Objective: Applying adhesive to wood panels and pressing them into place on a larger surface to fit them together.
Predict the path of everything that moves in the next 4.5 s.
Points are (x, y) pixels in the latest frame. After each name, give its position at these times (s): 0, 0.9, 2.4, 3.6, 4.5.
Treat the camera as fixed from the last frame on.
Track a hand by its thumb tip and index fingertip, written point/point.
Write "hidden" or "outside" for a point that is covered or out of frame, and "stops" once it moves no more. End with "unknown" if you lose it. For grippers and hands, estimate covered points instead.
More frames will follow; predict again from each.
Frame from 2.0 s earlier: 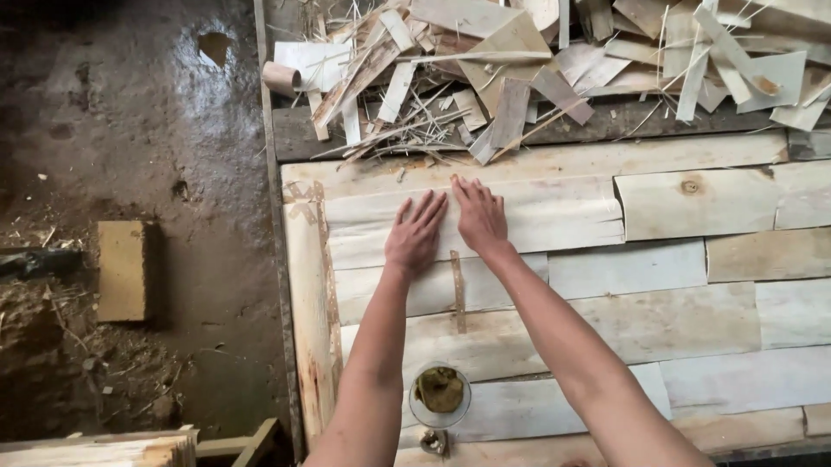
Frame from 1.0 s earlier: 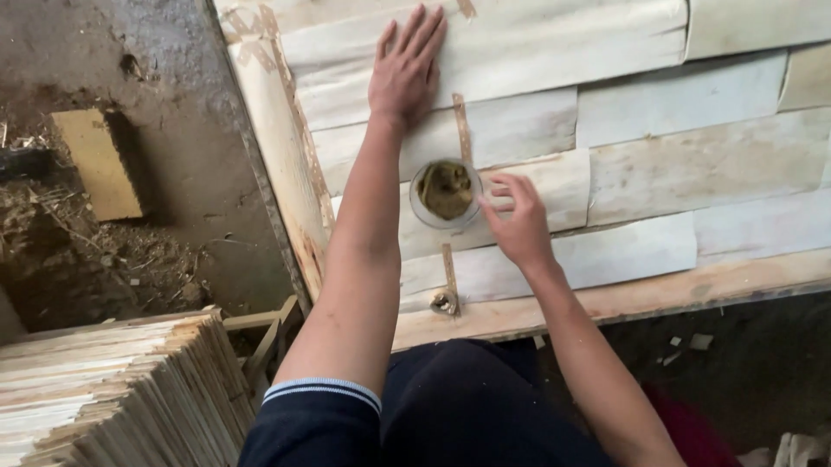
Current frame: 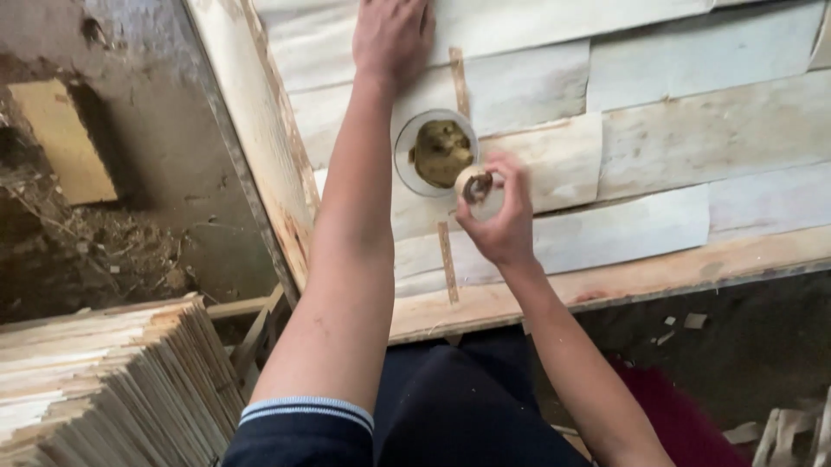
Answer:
clear bowl with brown sponge: (436, 152) (462, 100) stops
small roll of brown tape: (475, 185) (510, 28) outside outside (415, 36)
short brown tape strip: hidden hidden hidden (500, 8) (482, 102)
right hand: (464, 202)/(484, 171) (482, 50)/(493, 14) outside (476, 23)/outside (491, 144)/(462, 115)

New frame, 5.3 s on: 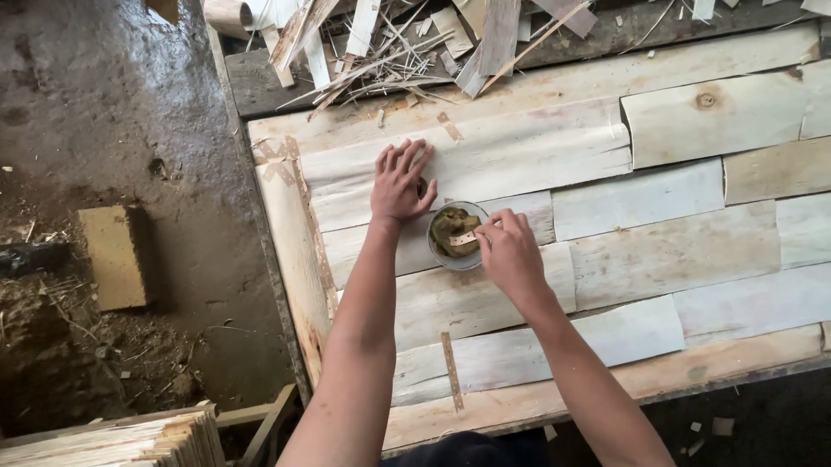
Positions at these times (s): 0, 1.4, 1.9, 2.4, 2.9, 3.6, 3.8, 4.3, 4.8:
short brown tape strip: (464, 239) (460, 125) (459, 126) (458, 130) hidden hidden hidden hidden (460, 126)
left hand: (436, 182)/(433, 146) (435, 188)/(437, 149) (434, 189)/(436, 149) (433, 189)/(437, 149) (434, 188)/(438, 149) (433, 189)/(438, 149) (434, 189)/(438, 149) (436, 211)/(426, 169) (413, 212)/(410, 175)
right hand: (479, 239)/(477, 237) (470, 120)/(470, 122) (462, 124)/(473, 114) (480, 142)/(460, 122) (475, 147)/(453, 127) (476, 146)/(455, 122) (475, 145)/(456, 122) (476, 149)/(457, 120) (489, 153)/(473, 127)

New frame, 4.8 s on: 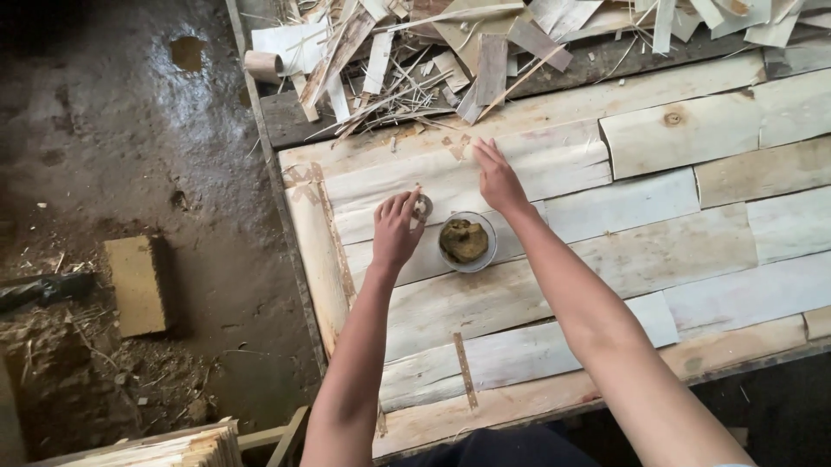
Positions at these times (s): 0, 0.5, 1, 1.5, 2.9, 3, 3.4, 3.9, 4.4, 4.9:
clear bowl with brown sponge: (466, 241) (462, 241) (484, 252) (523, 353) (578, 424) stops
small roll of brown tape: (418, 206) (397, 273) (412, 317) (422, 365) (566, 374) (571, 369) (580, 377) (605, 383) (604, 389) (588, 383)
long brown tape strip: hidden hidden hidden hidden hidden hidden (595, 359) (612, 348) (624, 336) (624, 333)
left hand: (421, 223)/(417, 191) (408, 287)/(396, 258) (427, 329)/(407, 310) (437, 369)/(421, 346) (586, 377)/(561, 350) (589, 371)/(563, 345) (585, 359)/(583, 354) (608, 365)/(609, 371) (608, 370)/(607, 368) (596, 366)/(588, 370)
right hand: (486, 169)/(470, 147) (476, 220)/(479, 216) (511, 248)/(509, 243) (545, 343)/(546, 335) (590, 370)/(581, 359) (594, 366)/(588, 356) (609, 363)/(605, 345) (625, 337)/(626, 323) (645, 313)/(648, 302) (660, 307)/(660, 300)

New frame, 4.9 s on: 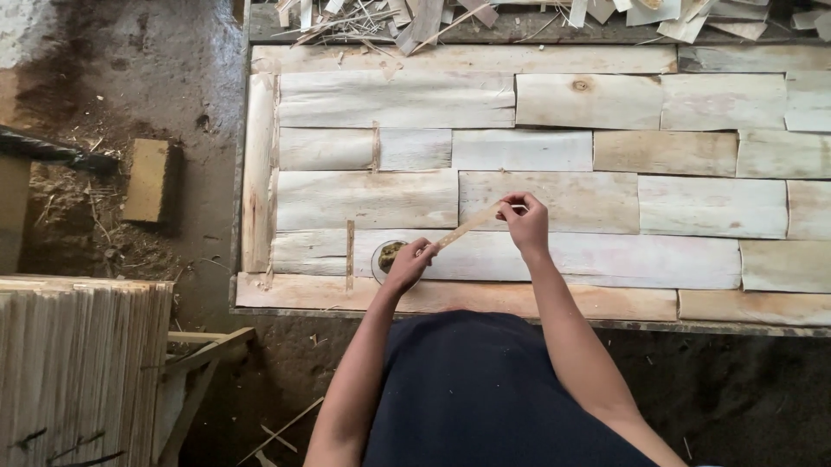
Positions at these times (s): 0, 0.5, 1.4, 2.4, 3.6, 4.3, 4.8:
clear bowl with brown sponge: (391, 259) (391, 259) (391, 259) (397, 261) (397, 199) stops
small roll of brown tape: (423, 253) (425, 249) (417, 254) (334, 217) stops
long brown tape strip: (469, 224) (453, 239) (425, 249) (460, 211) (399, 199) (389, 197) (392, 199)
left hand: (439, 247)/(437, 257) (444, 243)/(440, 249) (425, 240)/(436, 246) (392, 245)/(385, 238) (382, 231)/(389, 226) (410, 242)/(410, 205) (411, 244)/(407, 203)
right hand: (501, 205)/(503, 201) (472, 219)/(471, 206) (426, 250)/(426, 248) (465, 206)/(476, 201) (408, 201)/(411, 199) (411, 206)/(414, 205) (410, 208)/(406, 212)

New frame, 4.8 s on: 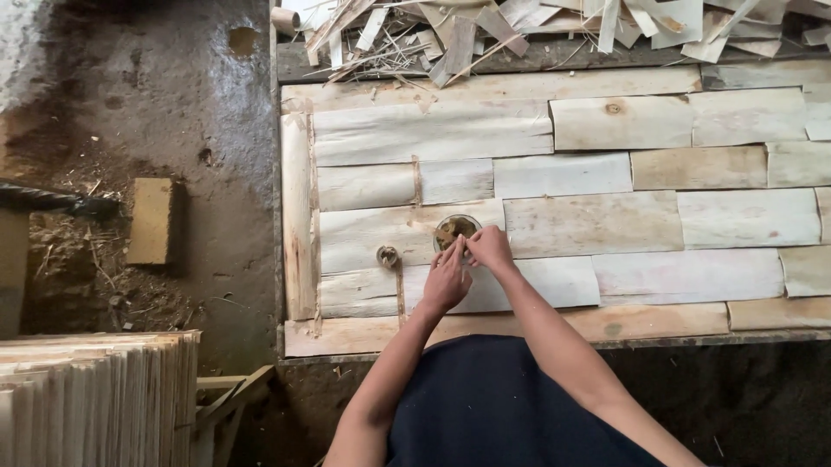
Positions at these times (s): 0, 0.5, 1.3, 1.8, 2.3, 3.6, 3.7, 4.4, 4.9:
clear bowl with brown sponge: (457, 235) (457, 235) (458, 238) (424, 224) (415, 239) stops
long brown tape strip: (445, 235) (442, 233) (490, 236) (564, 209) (517, 231) (495, 187) stops
left hand: (466, 277)/(461, 238) (465, 274)/(463, 237) (461, 268)/(460, 235) (438, 248)/(438, 247) (496, 240)/(497, 220) (495, 223)/(480, 219) stops
right hand: (468, 243)/(462, 247) (471, 244)/(464, 248) (518, 231)/(517, 230) (573, 200)/(570, 205) (540, 216)/(538, 219) (491, 158)/(497, 156) (489, 156)/(495, 155) (491, 155)/(495, 152) (492, 156)/(495, 146)

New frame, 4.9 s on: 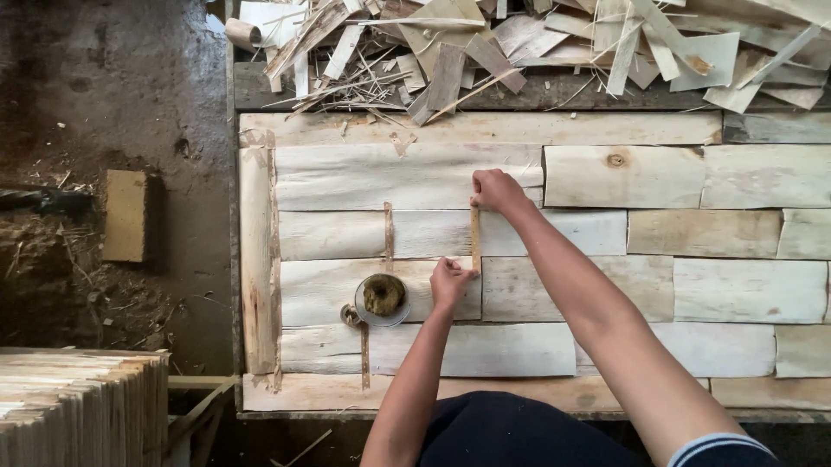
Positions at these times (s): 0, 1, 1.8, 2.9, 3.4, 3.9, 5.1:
left hand: (476, 275)/(460, 271) (475, 275)/(460, 271) (475, 276)/(459, 271) (460, 294)/(466, 271) (462, 292)/(472, 268) stops
right hand: (474, 206)/(478, 195) (495, 236)/(468, 223) (493, 267)/(468, 252) (496, 281)/(471, 260) (492, 285)/(470, 265) (495, 281)/(472, 262) (480, 258)/(469, 237)

